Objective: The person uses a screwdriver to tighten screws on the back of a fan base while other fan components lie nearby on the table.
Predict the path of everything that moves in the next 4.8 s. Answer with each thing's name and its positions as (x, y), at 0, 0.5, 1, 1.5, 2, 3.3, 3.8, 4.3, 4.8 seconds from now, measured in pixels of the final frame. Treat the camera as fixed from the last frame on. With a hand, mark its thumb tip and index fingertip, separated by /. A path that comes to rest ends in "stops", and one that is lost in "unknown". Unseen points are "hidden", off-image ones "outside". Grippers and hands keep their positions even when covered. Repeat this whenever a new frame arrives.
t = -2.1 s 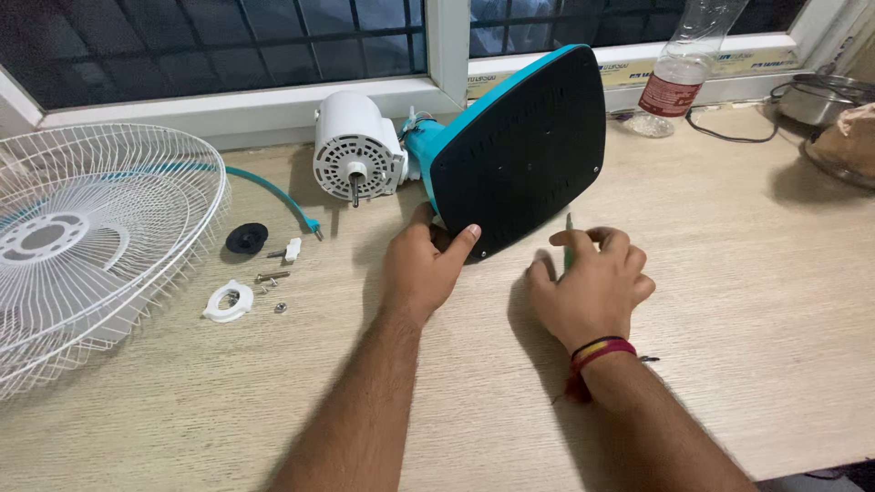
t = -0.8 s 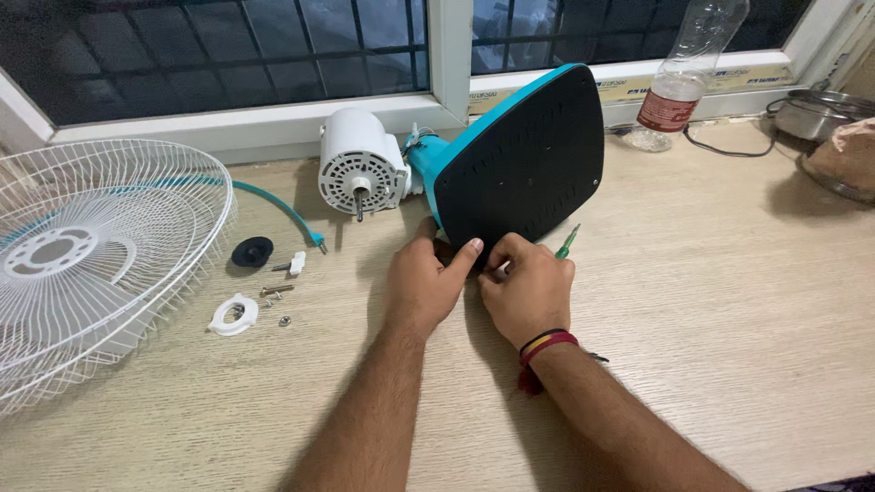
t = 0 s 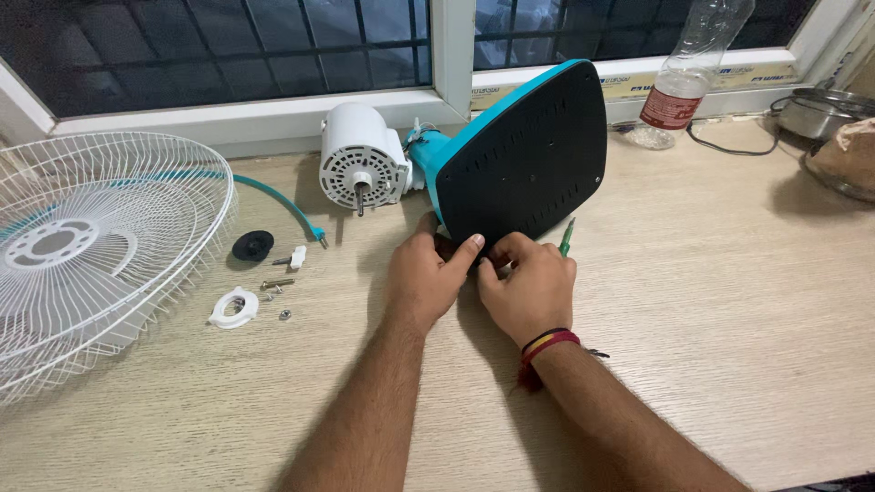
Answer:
green screwdriver: (565, 247) (563, 249) (562, 248) (560, 246) (558, 245) (572, 260) (534, 287) (532, 284) (526, 281)
left hand: (480, 240)/(450, 261) (479, 237)/(453, 240) (479, 240)/(453, 247) (481, 238)/(453, 235) (479, 240)/(453, 248) (483, 258)/(454, 237) (482, 256)/(452, 249) (484, 254)/(454, 238) (479, 247)/(456, 243)
right hand: (483, 264)/(492, 264) (479, 265)/(492, 267) (478, 266)/(490, 269) (483, 261)/(495, 254) (479, 264)/(497, 249) (582, 265)/(580, 275) (542, 287)/(541, 292) (543, 289)/(543, 292) (535, 279)/(536, 267)

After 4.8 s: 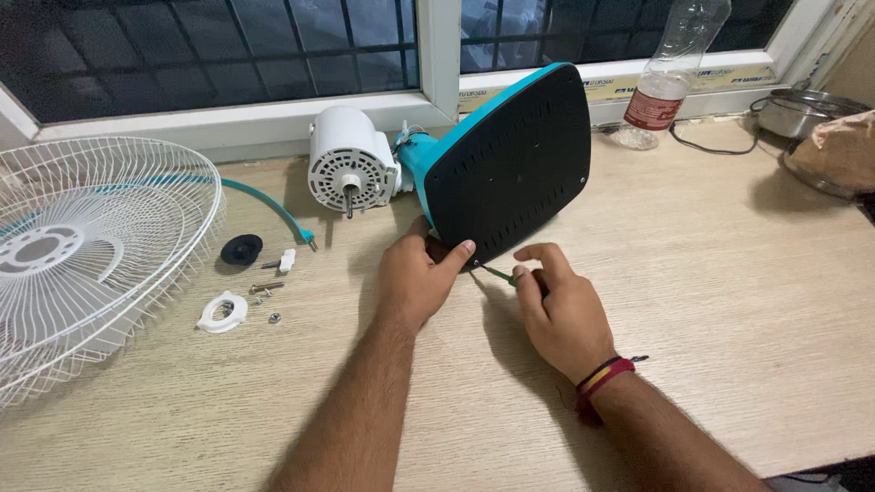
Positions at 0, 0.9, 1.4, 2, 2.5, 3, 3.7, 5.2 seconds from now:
right hand: (523, 278)/(524, 266) (520, 270)/(513, 260) (527, 292)/(521, 286) (535, 276)/(531, 277) (534, 278)/(532, 279) (530, 283)/(531, 277) (531, 285)/(531, 276) (509, 284)/(514, 259)

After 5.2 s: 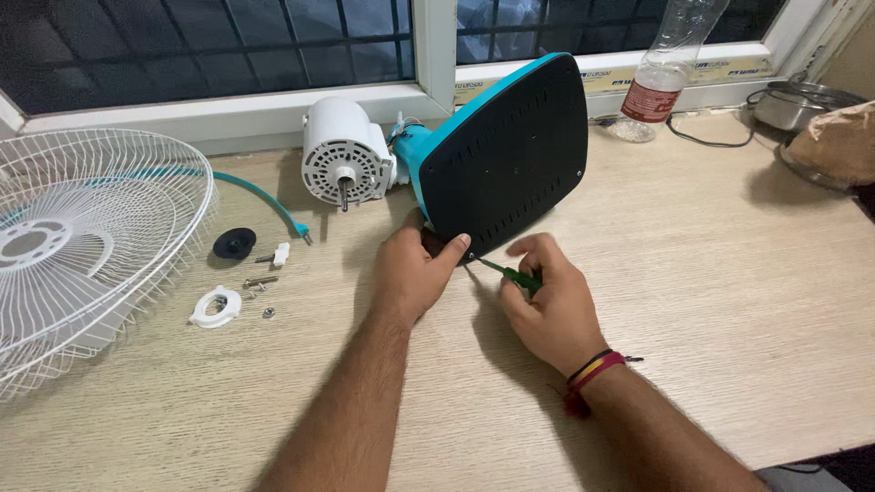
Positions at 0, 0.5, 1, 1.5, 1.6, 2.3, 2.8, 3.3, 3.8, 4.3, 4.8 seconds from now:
green screwdriver: (510, 273) (506, 271) (503, 270) (492, 284) (492, 285) (499, 284) (504, 283) (541, 257) (527, 265) (505, 278) (505, 277)
left hand: (463, 240)/(441, 240) (463, 239)/(439, 231) (461, 241)/(438, 248) (464, 239)/(440, 230) (462, 239)/(440, 231) (464, 238)/(439, 242) (467, 237)/(442, 230) (465, 254)/(436, 236) (457, 230)/(431, 225) stops
right hand: (503, 276)/(508, 250) (506, 270)/(506, 265) (512, 270)/(510, 267) (499, 285)/(497, 272) (491, 276)/(495, 267) (467, 257)/(480, 256) (473, 298)/(478, 276) (553, 250)/(558, 249) (531, 274)/(523, 273) (506, 280)/(501, 286) (502, 283)/(503, 283)

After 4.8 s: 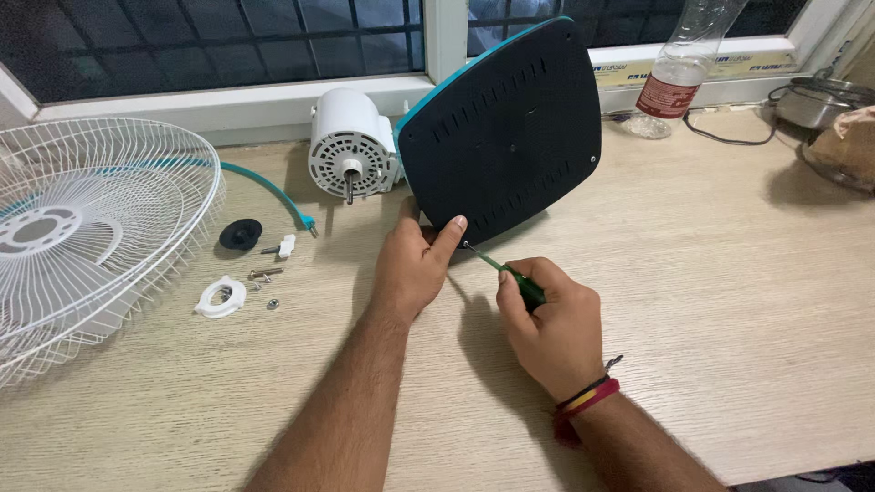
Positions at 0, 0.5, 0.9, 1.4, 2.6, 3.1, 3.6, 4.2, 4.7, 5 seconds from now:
teal table fan body with black base plate and white motor: (488, 134) (489, 137) (488, 140) (485, 141) (491, 155) (491, 156) (493, 155) (494, 154) (493, 155) (485, 154)
left hand: (459, 221)/(436, 215) (462, 221)/(436, 218) (462, 222)/(434, 218) (460, 224)/(438, 236) (464, 239)/(444, 249) (464, 236)/(446, 226) (463, 243)/(446, 239) (466, 235)/(447, 238) (467, 240)/(444, 232) (442, 224)/(420, 225)
right hand: (504, 278)/(506, 278) (513, 267)/(518, 254) (497, 282)/(497, 279) (496, 271)/(499, 270) (499, 267)/(506, 264) (500, 260)/(502, 269) (491, 282)/(500, 278) (509, 266)/(506, 270) stops

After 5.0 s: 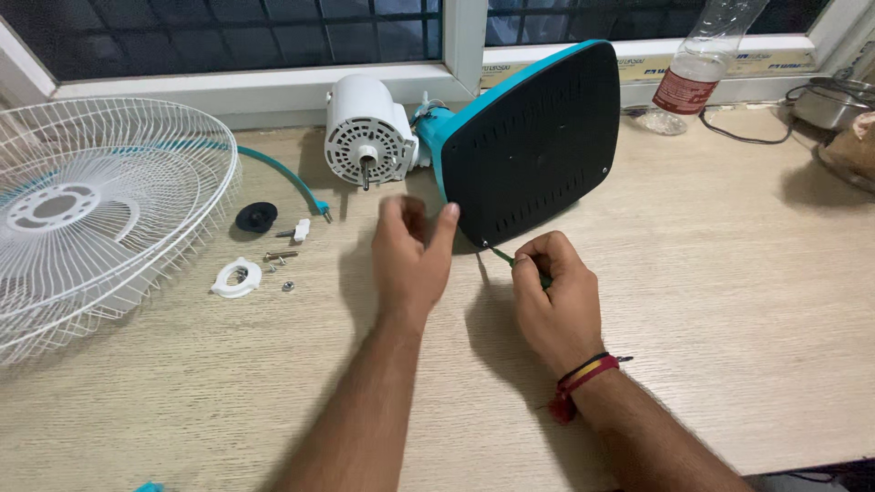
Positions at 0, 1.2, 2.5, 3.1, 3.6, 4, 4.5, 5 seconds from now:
green screwdriver: (517, 264) (512, 281) stops
left hand: (457, 213)/(434, 213) (502, 272)/(501, 302) (514, 261)/(507, 301) (513, 260)/(507, 295) (512, 257)/(503, 300) (495, 265)/(505, 296) (504, 265)/(510, 297) (516, 261)/(511, 298)
right hand: (524, 258)/(520, 262) (508, 292)/(514, 293) (511, 291)/(515, 291) (510, 299)/(504, 289) (515, 296)/(515, 288) (510, 294)/(517, 290) (516, 289)/(526, 277) (513, 291)/(516, 283)

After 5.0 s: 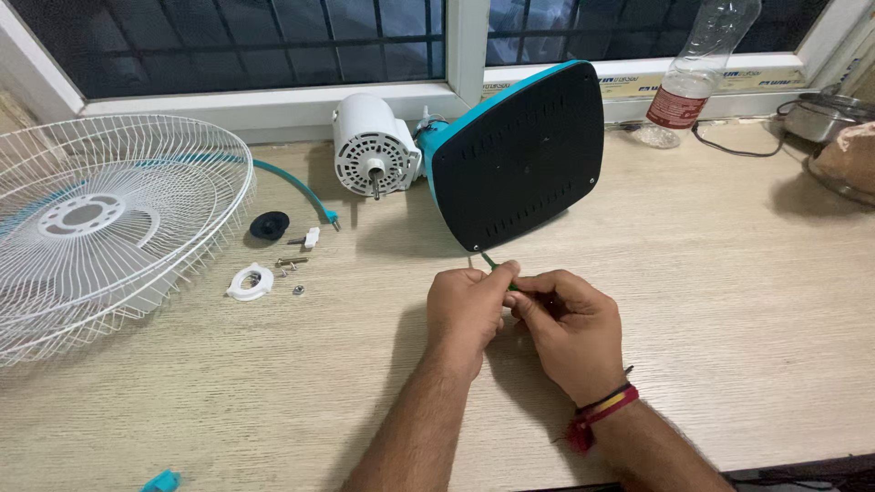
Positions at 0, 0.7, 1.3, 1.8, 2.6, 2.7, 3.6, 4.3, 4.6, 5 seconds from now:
right hand: (511, 295)/(514, 287) (526, 300)/(515, 287) (516, 292)/(516, 288) (521, 294)/(519, 289) (522, 290)/(528, 273) (520, 292)/(523, 291) (525, 285)/(526, 287) (524, 292)/(528, 288) (527, 291)/(527, 286) (520, 297)/(523, 295)

